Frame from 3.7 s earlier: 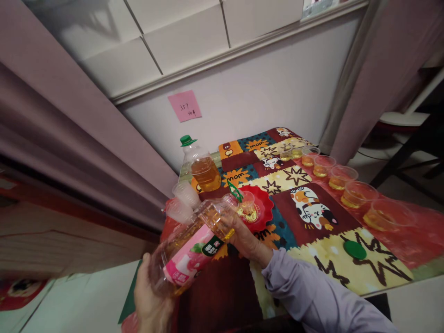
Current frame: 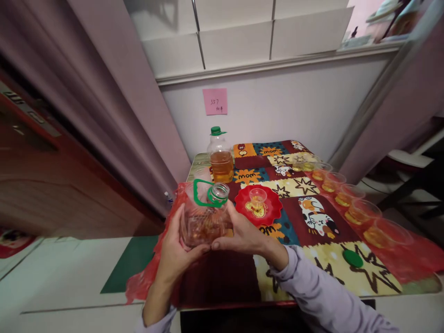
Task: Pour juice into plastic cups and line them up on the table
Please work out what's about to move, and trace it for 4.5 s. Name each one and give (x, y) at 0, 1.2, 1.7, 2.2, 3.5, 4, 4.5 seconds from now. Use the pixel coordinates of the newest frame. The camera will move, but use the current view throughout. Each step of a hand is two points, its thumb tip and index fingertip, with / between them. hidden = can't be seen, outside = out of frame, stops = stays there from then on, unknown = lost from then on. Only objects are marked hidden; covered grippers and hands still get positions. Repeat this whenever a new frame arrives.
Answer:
open juice bottle with pink label: (206, 220) (189, 226) hidden hidden (193, 228) stops
clear plastic cup: (257, 200) (287, 167) (304, 167) stops
left hand: (211, 239)/(187, 208) (191, 241)/(168, 215) unknown
right hand: (209, 248)/(210, 202) (282, 171)/(288, 160) (298, 167)/(308, 157) (297, 166)/(308, 160) (196, 198)/(194, 196) (197, 196)/(199, 199) (198, 196)/(198, 197)

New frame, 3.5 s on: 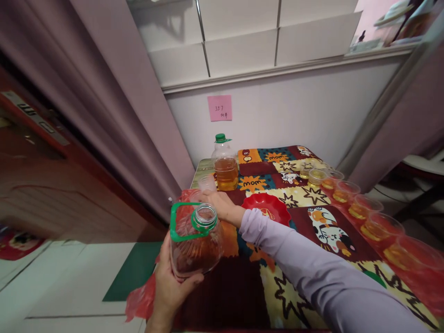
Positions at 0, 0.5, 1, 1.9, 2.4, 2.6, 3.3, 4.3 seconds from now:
clear plastic cup: hidden hidden (209, 181) (210, 182) (263, 206) stops
right hand: (200, 208)/(198, 205) (201, 206)/(203, 208) (202, 205)/(202, 206) (210, 187)/(214, 189) (265, 206)/(266, 209) (263, 210)/(263, 206) (215, 283)/(224, 228) (221, 279)/(229, 230)

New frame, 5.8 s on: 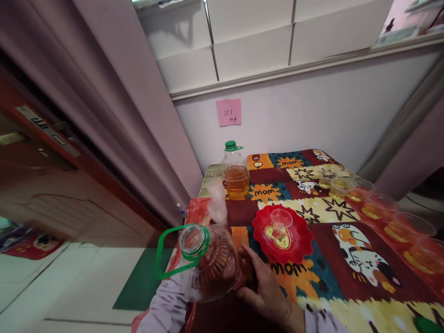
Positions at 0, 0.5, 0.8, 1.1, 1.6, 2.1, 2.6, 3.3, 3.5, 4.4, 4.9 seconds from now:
open juice bottle with pink label: (211, 263) (213, 261) (212, 258) (211, 255) (218, 249) (232, 251) (239, 248) (242, 254) (243, 253) (229, 251) (230, 248)
right hand: (235, 295)/(242, 246) (239, 294)/(249, 244) outside/(210, 273) (212, 314)/(233, 237) (224, 296)/(238, 236) (244, 300)/(225, 236) (263, 276)/(250, 212) (272, 261)/(258, 210) (271, 260)/(259, 209) (264, 252)/(258, 214) (264, 245)/(260, 215)

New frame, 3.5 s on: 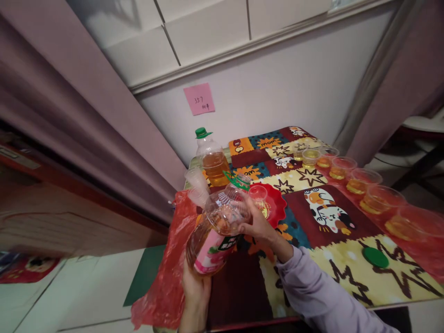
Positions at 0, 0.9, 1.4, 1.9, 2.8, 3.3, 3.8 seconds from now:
open juice bottle with pink label: (218, 230) (211, 233) (212, 230) (211, 232) (206, 240) stops
right hand: (238, 230)/(234, 190) (235, 225)/(234, 195) (236, 220)/(236, 195) (236, 217)/(236, 196) (231, 224)/(233, 201) stops

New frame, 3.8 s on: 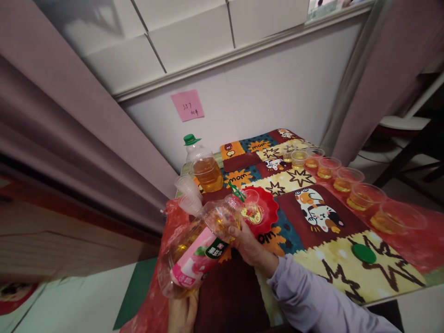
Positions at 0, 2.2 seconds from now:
left hand: (187, 270)/(179, 257) (179, 265)/(181, 253)

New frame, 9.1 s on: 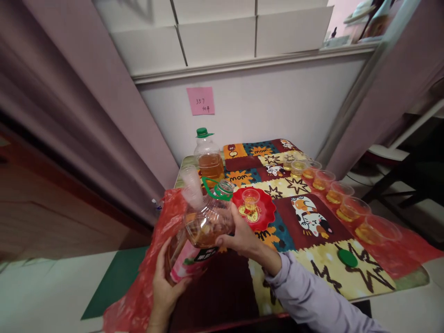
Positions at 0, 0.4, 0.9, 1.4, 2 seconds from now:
clear plastic cup: (250, 200) (250, 200) (250, 199) (250, 197) (306, 171)
right hand: (214, 245)/(217, 200) (252, 196)/(256, 183) (246, 204)/(249, 187) (248, 199)/(251, 187) (303, 174)/(307, 169)

